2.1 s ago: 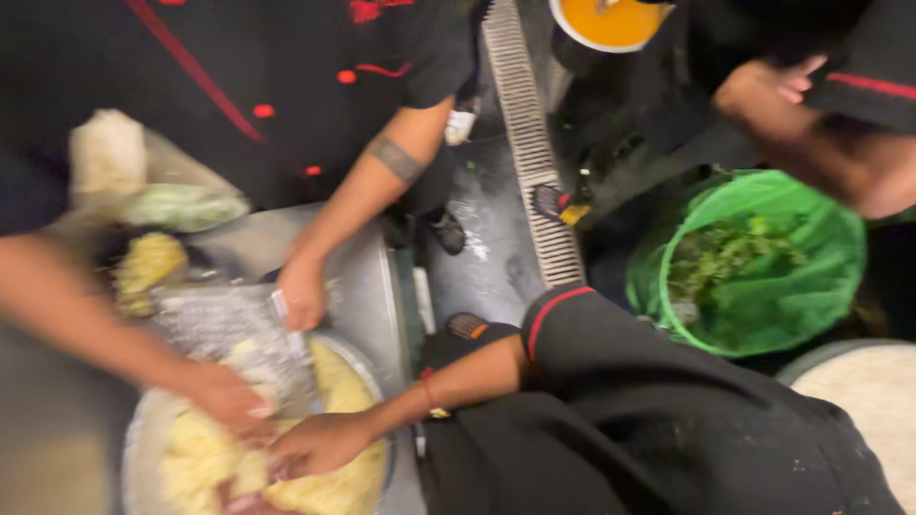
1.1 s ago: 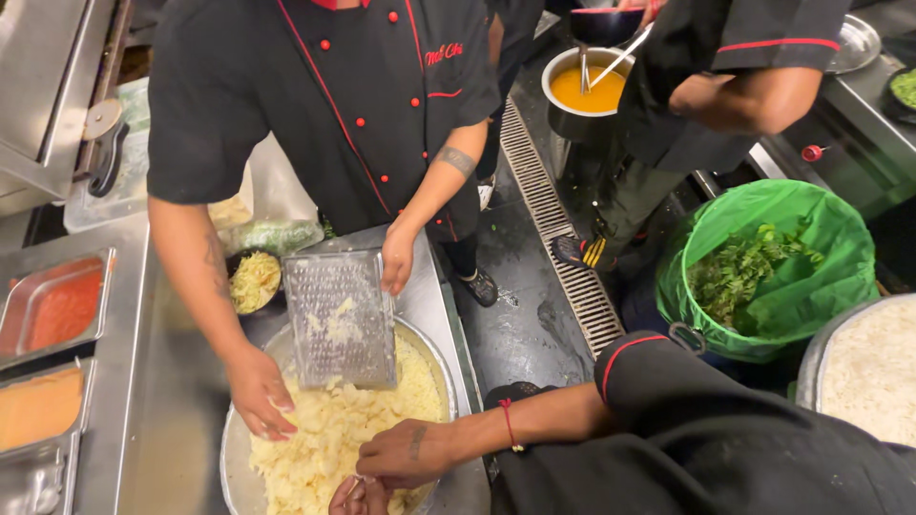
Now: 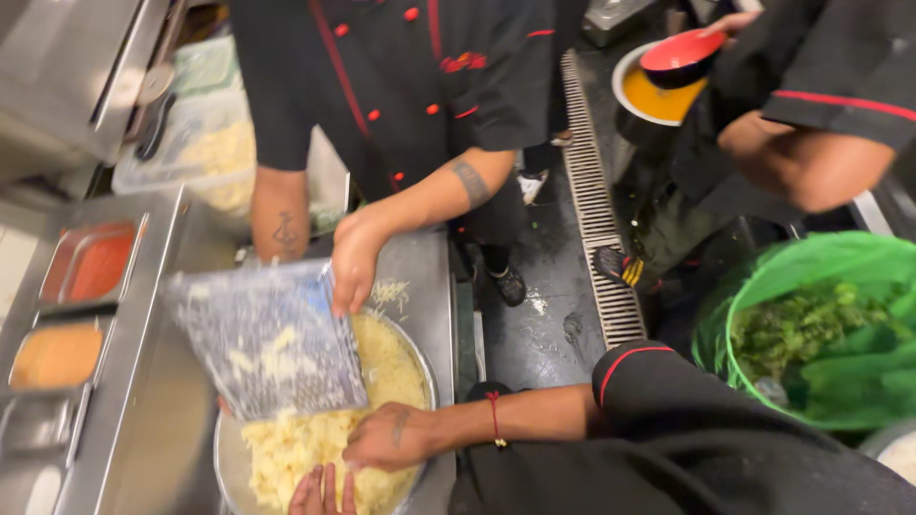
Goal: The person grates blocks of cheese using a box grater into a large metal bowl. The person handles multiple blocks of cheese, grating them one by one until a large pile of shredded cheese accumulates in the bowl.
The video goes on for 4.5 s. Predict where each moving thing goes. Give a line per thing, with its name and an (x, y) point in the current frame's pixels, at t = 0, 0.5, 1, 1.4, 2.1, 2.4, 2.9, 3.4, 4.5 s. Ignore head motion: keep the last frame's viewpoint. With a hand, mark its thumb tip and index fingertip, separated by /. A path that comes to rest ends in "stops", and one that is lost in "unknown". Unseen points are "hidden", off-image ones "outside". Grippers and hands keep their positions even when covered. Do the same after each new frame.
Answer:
left hand: (315, 464)/(306, 464) (348, 502)/(326, 505) (389, 514)/outside (384, 512)/outside outside outside outside outside outside
right hand: (361, 469)/(363, 462) (390, 452)/(368, 448) (436, 383)/(425, 379) (389, 301)/(379, 296) (396, 313)/(375, 311) (427, 300)/(422, 297) (368, 412)/(363, 415) (368, 411)/(346, 406) (368, 454)/(340, 445)

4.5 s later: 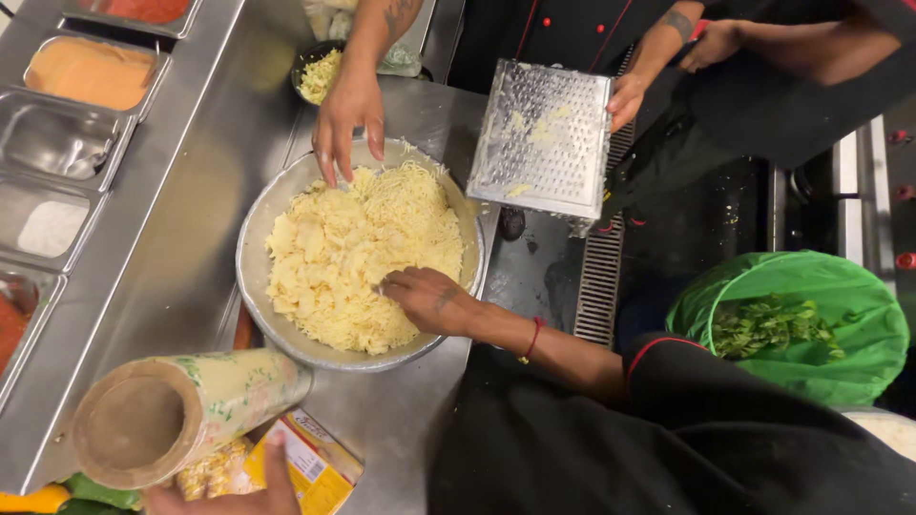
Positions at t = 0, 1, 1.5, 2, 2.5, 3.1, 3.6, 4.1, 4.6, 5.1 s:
yellow cheese box: (309, 463) (309, 463) (309, 463) (309, 463) (309, 463) (309, 463) (309, 463) (309, 463) (309, 463) (304, 446)
roll of cling film: (193, 408) (196, 434) (161, 430) (184, 429) (57, 460) outside outside (145, 372) (231, 407) (231, 407)
long knife with wooden handle: (243, 328) (243, 328) hidden hidden hidden (231, 344) (280, 291) (588, 198) (432, 212) (413, 249)
left hand: (262, 434)/(184, 439) (265, 388)/(240, 451) (253, 393)/(212, 434) (239, 393)/(232, 448) (94, 418)/(120, 479) outside outside (109, 345)/(137, 384) unknown
right hand: (403, 303)/(379, 286) (243, 343)/(231, 345) (238, 334)/(233, 333) (245, 349)/(242, 347) (253, 349)/(239, 341) (272, 428)/(256, 426) (312, 230)/(301, 226) (622, 125)/(620, 150) (517, 151)/(509, 162) (468, 256)/(440, 236)

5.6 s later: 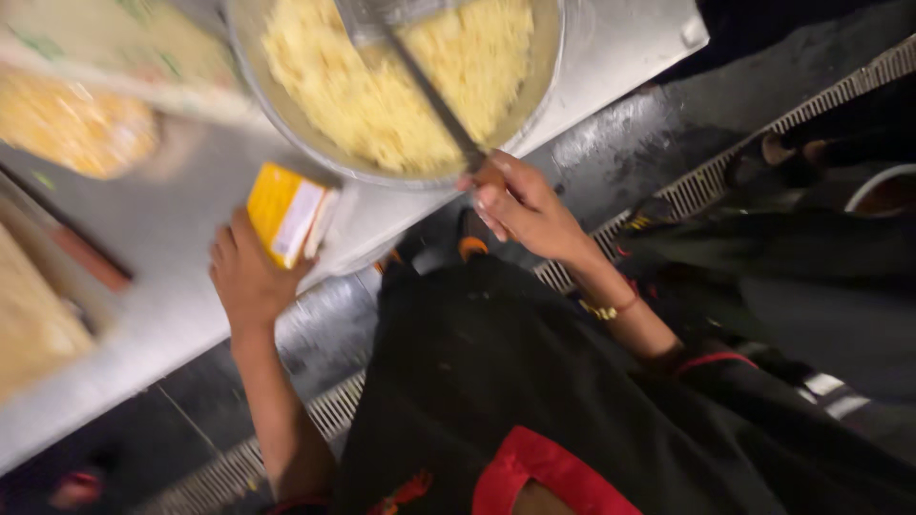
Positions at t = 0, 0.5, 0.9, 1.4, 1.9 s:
long knife with wooden handle: (441, 112) (330, 213) (293, 218) (429, 257) (311, 218)
left hand: (312, 259)/(239, 204) (246, 235)/(236, 227) (262, 236)/(261, 228) (265, 237)/(263, 227) (265, 230)/(256, 222)
right hand: (477, 195)/(466, 185) (394, 276)/(397, 237) (351, 260)/(370, 240) (392, 233)/(402, 230) (349, 254)/(358, 229)

